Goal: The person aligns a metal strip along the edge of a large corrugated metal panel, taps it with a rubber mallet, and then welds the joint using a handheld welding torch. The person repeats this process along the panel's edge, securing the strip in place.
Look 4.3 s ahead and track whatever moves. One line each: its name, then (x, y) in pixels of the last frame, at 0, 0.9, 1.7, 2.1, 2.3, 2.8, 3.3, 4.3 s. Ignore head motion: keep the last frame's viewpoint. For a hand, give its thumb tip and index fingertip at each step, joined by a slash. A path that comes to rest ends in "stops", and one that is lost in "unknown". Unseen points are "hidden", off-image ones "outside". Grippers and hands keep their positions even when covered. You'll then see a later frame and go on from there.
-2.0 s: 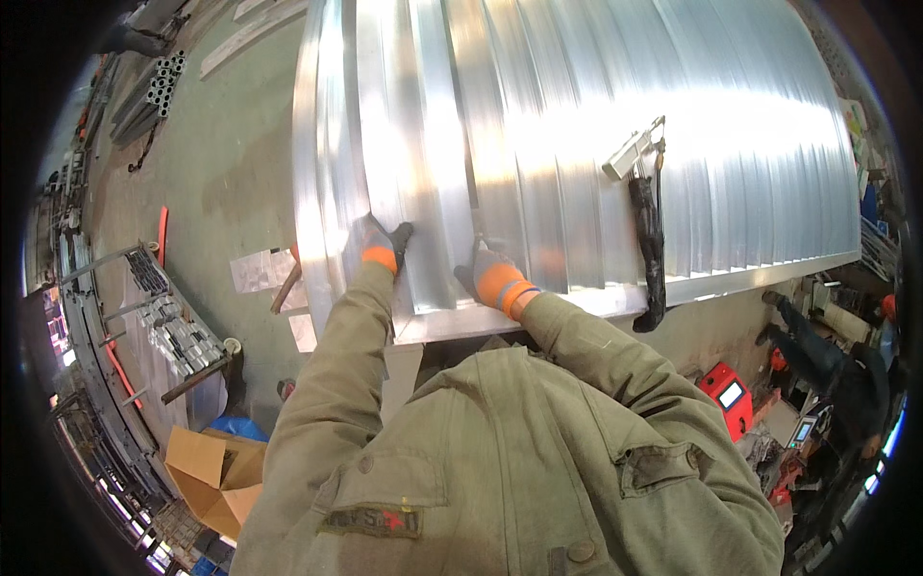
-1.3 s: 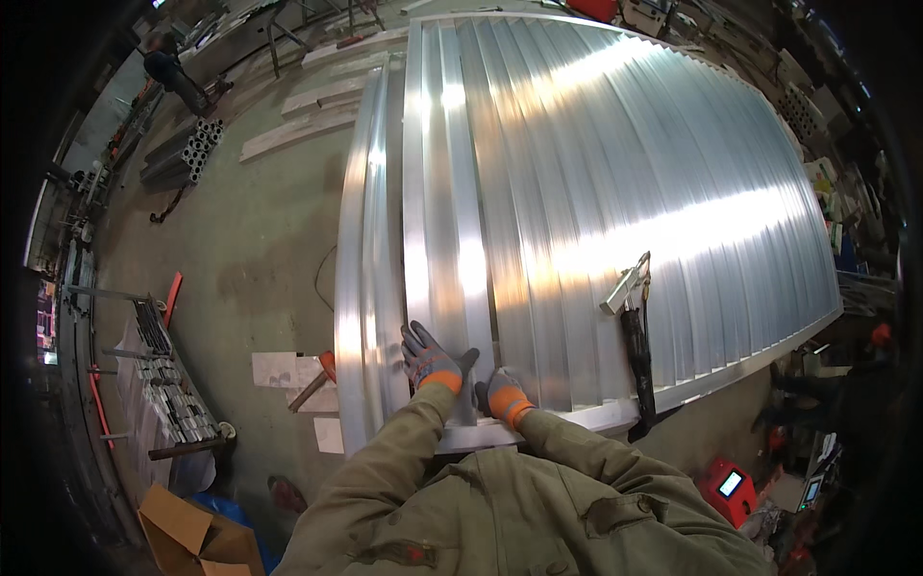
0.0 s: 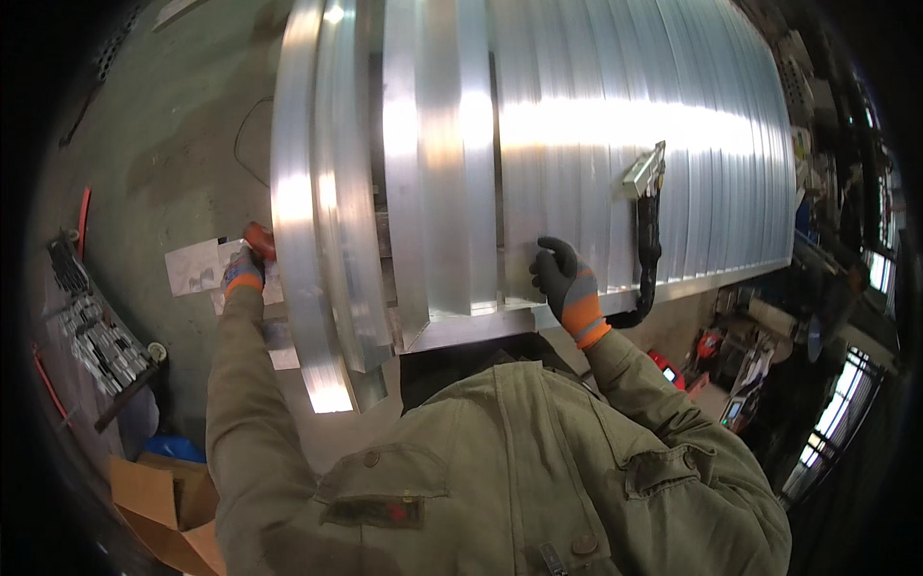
orange rubber mallet: (255, 251) (570, 253) (550, 275) (542, 304) (553, 287) (538, 304) (549, 298) (539, 302)
left hand: (262, 256)/(249, 252) (470, 225)/(487, 202) (457, 211)/(455, 207) (447, 204)/(451, 202) (450, 202)/(454, 201) (455, 200)/(453, 200) (466, 201)/(459, 201) (471, 222)/(479, 218)
right hand: (542, 256)/(538, 245) (583, 293)/(582, 276) (578, 308)/(571, 286) (562, 345)/(547, 292) (564, 331)/(557, 279) (563, 338)/(555, 293) (567, 335)/(557, 292) (557, 335)/(544, 287)

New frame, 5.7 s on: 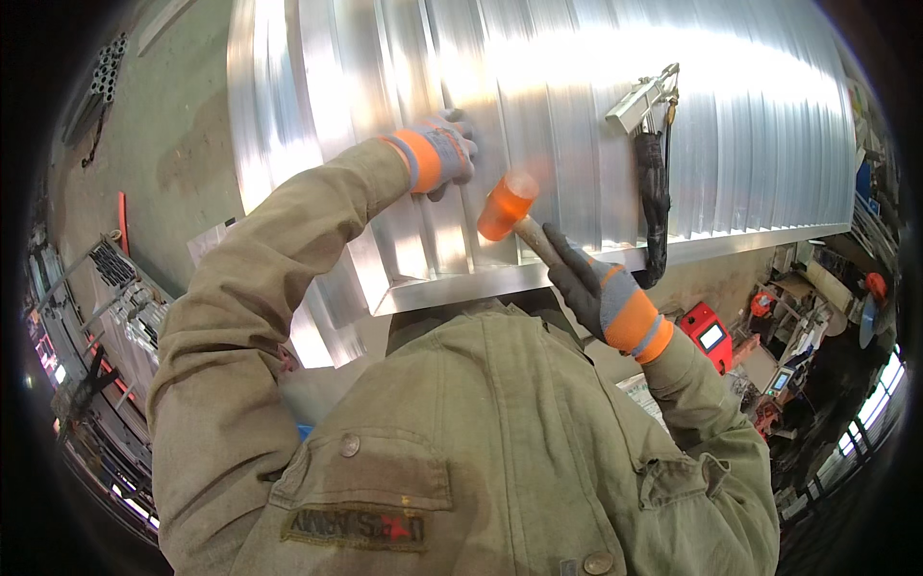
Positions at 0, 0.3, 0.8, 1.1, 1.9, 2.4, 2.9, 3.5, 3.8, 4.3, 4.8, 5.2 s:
orange rubber mallet: (526, 229) (522, 240) (510, 274) (512, 275) (560, 55) (534, 51) stops
handheld welding torch with black cable: (642, 109) (642, 109) (642, 109) (642, 109) (642, 109) (642, 109) (643, 110) (639, 109) (639, 106) (644, 101) (711, 191) (583, 282)
left hand: (428, 190)/(446, 185) (434, 189)/(454, 183) (463, 173)/(470, 168) (459, 180)/(470, 175) (443, 188)/(459, 177) (431, 188)/(446, 182) (436, 184)/(452, 179) (427, 186)/(446, 183) (432, 186)/(446, 181) (441, 175)/(454, 167) (445, 175)/(459, 160) (443, 177)/(458, 158)
right hand: (555, 273)/(551, 226) (547, 296)/(541, 242) (529, 320)/(517, 271) (530, 318)/(519, 271) (560, 90)/(566, 87) (555, 106)/(570, 81) (651, 171)/(671, 154) (640, 171)/(658, 147) (635, 163)/(657, 137) (634, 142)/(659, 118) (693, 228)/(685, 211) (602, 315)/(584, 288)

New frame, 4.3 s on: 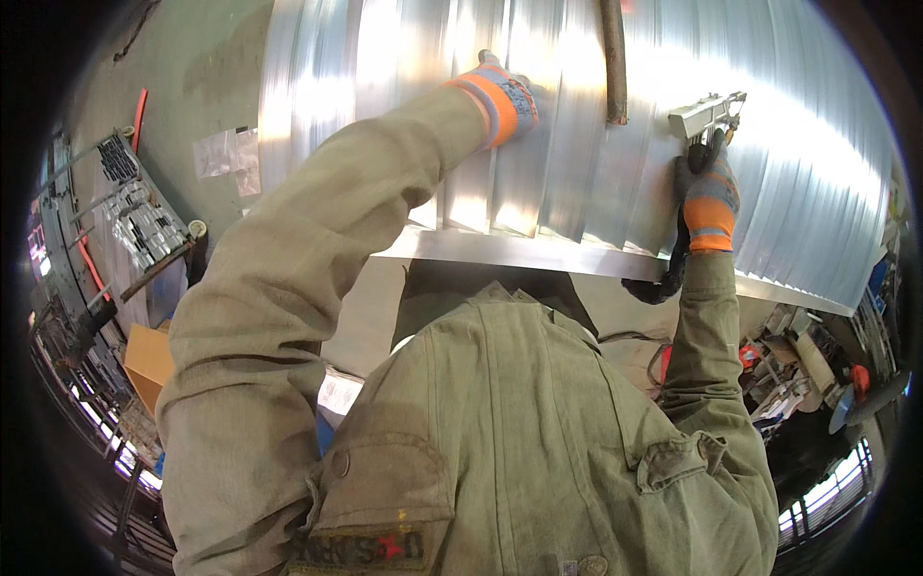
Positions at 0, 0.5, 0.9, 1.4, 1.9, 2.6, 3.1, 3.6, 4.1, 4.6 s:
handheld welding torch with black cable: (704, 118) (756, 222) (618, 267) (534, 192) (505, 186) (507, 186) (502, 189) (518, 189) (524, 191) (535, 192)
right hand: (683, 153)/(713, 138) (727, 254)/(723, 234) (624, 312)/(612, 277) (551, 226)/(531, 203) (515, 225)/(491, 201) (520, 220)/(504, 199) (518, 234)/(494, 211) (535, 223)/(511, 198) (548, 224)/(524, 200) (562, 224)/(537, 200)

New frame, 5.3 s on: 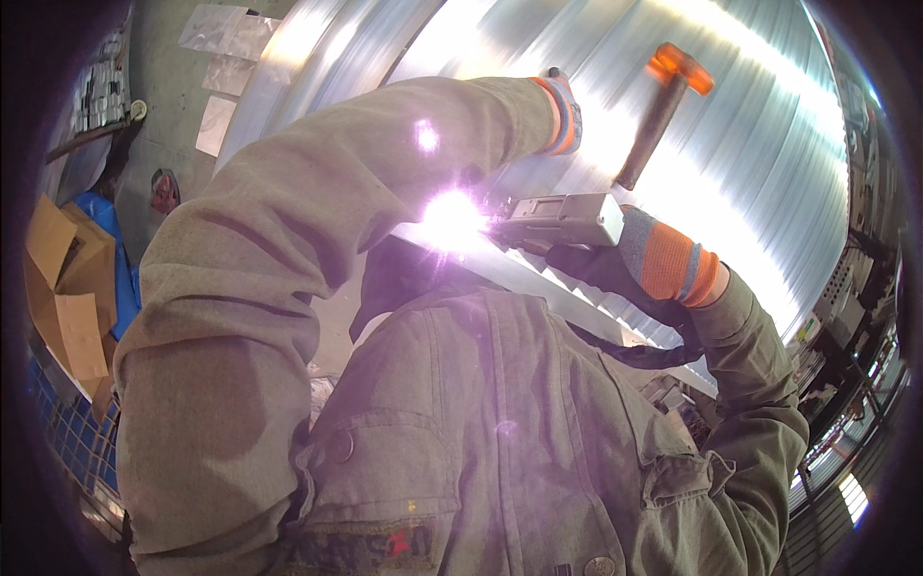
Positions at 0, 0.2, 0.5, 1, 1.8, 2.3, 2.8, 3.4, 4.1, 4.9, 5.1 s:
orange rubber mallet: (663, 105) (663, 105) (663, 105) (663, 105) (663, 105) (613, 86) (621, 96) (645, 95) (659, 407) (542, 466) (520, 457)
handheld welding torch with black cable: (558, 222) (567, 230) (683, 281) (757, 508) (799, 415) (800, 310) (779, 278) (790, 288) (790, 288) (787, 283) (786, 255)
right hand: (575, 261)/(560, 231) (582, 267)/(568, 237) (671, 314)/(675, 279) (739, 514)/(746, 509) (798, 428)/(796, 422) (792, 304)/(795, 313) (770, 277)/(766, 277) (676, 377)/(682, 382) (643, 392)/(634, 370) (530, 445)/(530, 449) (511, 433)/(507, 436)

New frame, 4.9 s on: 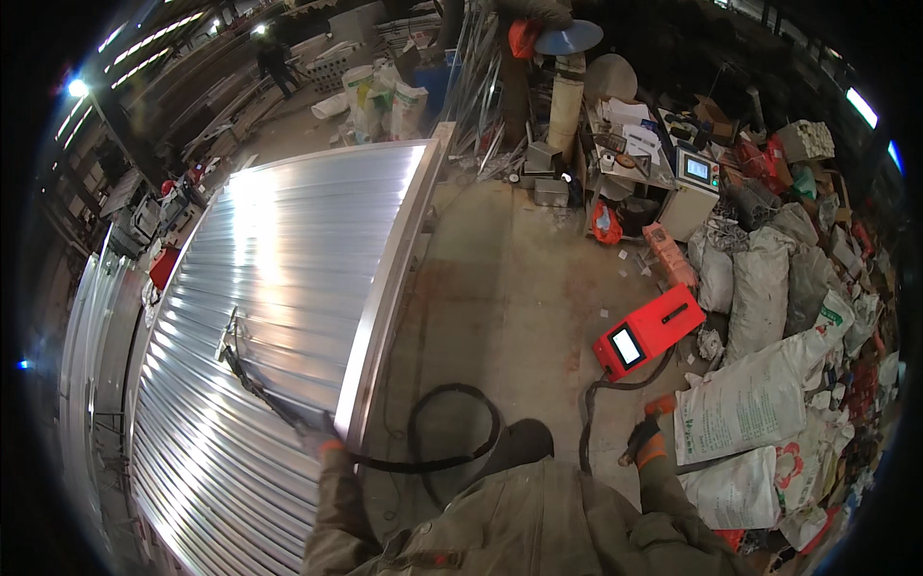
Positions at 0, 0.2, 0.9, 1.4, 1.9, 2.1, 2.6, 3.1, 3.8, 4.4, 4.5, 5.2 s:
orange rubber mallet: (650, 419) (657, 436) (578, 252) (562, 179) (537, 150) (521, 137) (472, 118) (445, 125) (396, 127) (334, 137) (333, 138) (282, 150)
handheld welding torch with black cable: (229, 343) (229, 346) (222, 353) (217, 329) (223, 308) (223, 310) (224, 301) (216, 308) stops
left hand: (326, 414)/(301, 423) (310, 418)/(293, 431) (288, 380)/(299, 388) (298, 308)/(305, 330) (355, 311)/(359, 335) (354, 303)/(355, 326) (360, 269)/(354, 290) (394, 219)/(390, 234) (403, 187)/(406, 195) (255, 172)/(243, 182) (251, 177)/(240, 187) (243, 191)/(238, 199)
right hand: (639, 426)/(643, 427) (637, 447)/(644, 448) (583, 284)/(584, 288) (569, 201)/(570, 203) (548, 173)/(547, 176) (532, 156)/(535, 162) (481, 130)/(488, 131) (459, 133)/(460, 135) (396, 143)/(395, 147) (339, 139)/(338, 143) (335, 139)/(334, 143) (283, 144)/(282, 148)

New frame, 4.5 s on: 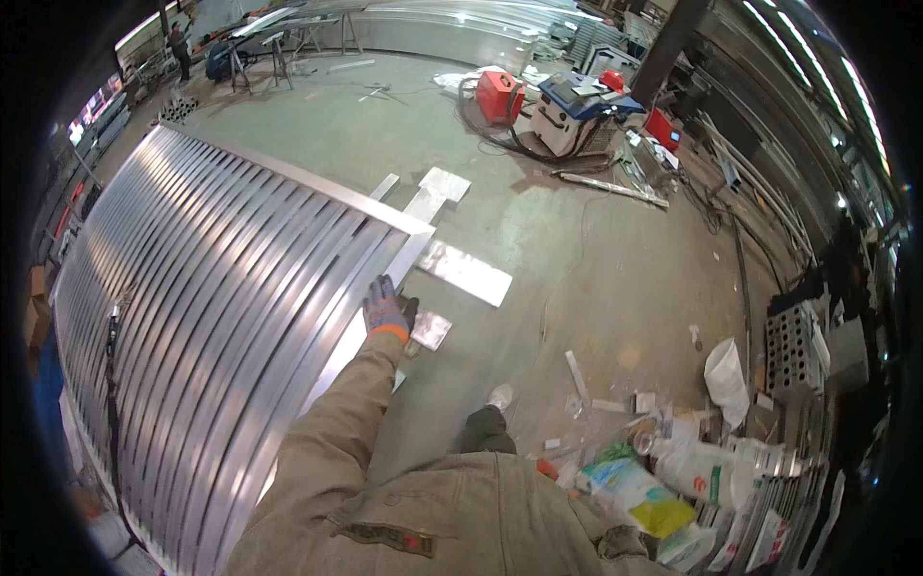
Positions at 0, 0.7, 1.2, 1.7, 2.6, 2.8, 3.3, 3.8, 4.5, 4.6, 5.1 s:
orange rubber mallet: (551, 474) (605, 326) (581, 205) (519, 148) (286, 108) (246, 126) (182, 194) stops
handheld welding torch with black cable: (121, 304) (121, 304) (121, 304) (121, 304) (121, 304) (121, 304) (121, 304) (121, 304) (124, 305) (117, 300) (150, 199)
left hand: (415, 299)/(383, 273) (400, 272)/(374, 266) (399, 285)/(374, 279) (386, 302)/(393, 331) (412, 311)/(430, 342) (406, 310)/(433, 346) (421, 295)/(458, 316) (431, 269)/(478, 296) (442, 262)/(481, 290) (443, 265)/(484, 295) (411, 290)/(455, 321)
right hand: (556, 471)/(559, 459) (619, 327)/(617, 321) (571, 217)/(566, 214) (532, 149)/(525, 148) (304, 114)/(303, 118) (255, 136)/(253, 141) (202, 193)/(200, 196) (115, 325)/(108, 330) (115, 349)/(112, 346) (108, 345)/(105, 342) (133, 230)/(133, 233)

